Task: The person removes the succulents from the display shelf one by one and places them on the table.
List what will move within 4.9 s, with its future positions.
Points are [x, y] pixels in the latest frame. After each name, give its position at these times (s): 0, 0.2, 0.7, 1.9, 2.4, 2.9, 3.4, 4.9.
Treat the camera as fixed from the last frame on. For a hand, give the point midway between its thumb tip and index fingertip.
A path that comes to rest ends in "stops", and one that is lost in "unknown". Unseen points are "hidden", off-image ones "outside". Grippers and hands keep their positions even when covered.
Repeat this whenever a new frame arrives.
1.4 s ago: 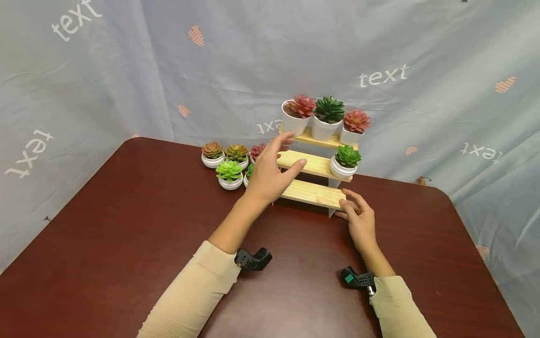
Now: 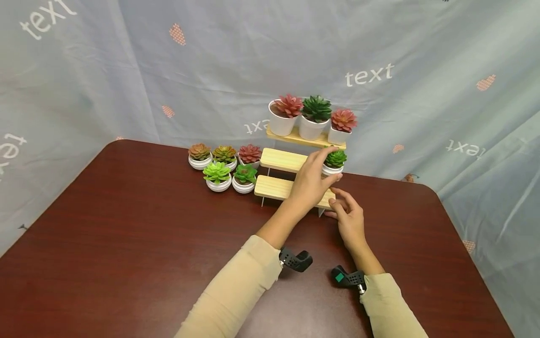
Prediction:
green succulent in ribbed white pot: [334, 162] [328, 161] [288, 151] [195, 147] [193, 155] [192, 160] [190, 168] [191, 172]
left hand: [329, 162] [322, 159] [284, 150] [192, 146] [190, 153] [188, 158] [186, 165] [186, 168]

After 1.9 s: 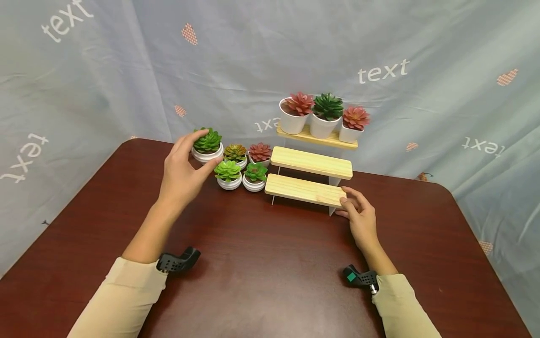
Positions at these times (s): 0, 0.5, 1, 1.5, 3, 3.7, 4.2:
green succulent in ribbed white pot: [207, 146] [204, 154] [203, 158] [201, 166] stops
left hand: [204, 145] [201, 151] [200, 157] [197, 163] stops

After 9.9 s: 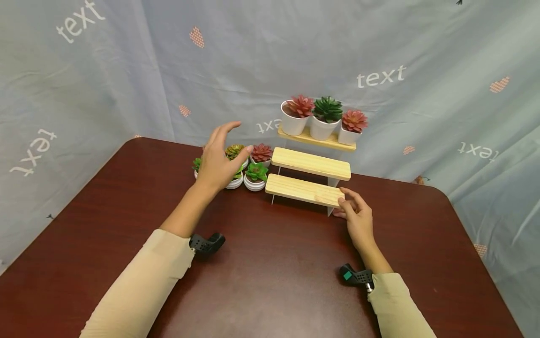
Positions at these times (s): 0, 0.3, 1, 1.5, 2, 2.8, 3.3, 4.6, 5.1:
pink succulent in round white pot: [296, 115] [296, 115] [297, 114] [296, 117] [289, 114] [254, 161] [249, 192] [246, 198] [247, 198]
left hand: [236, 135] [266, 120] [287, 106] [289, 106] [283, 108] [246, 159] [240, 189] stops

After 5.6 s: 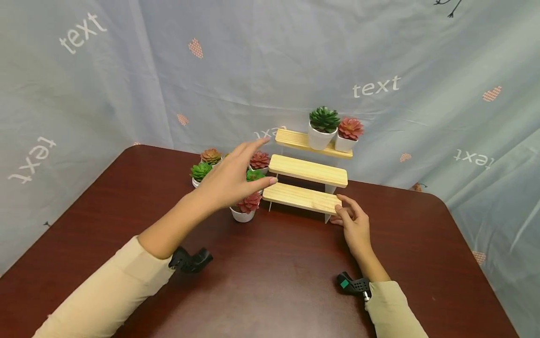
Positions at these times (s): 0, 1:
left hand: [263, 159] [315, 124]

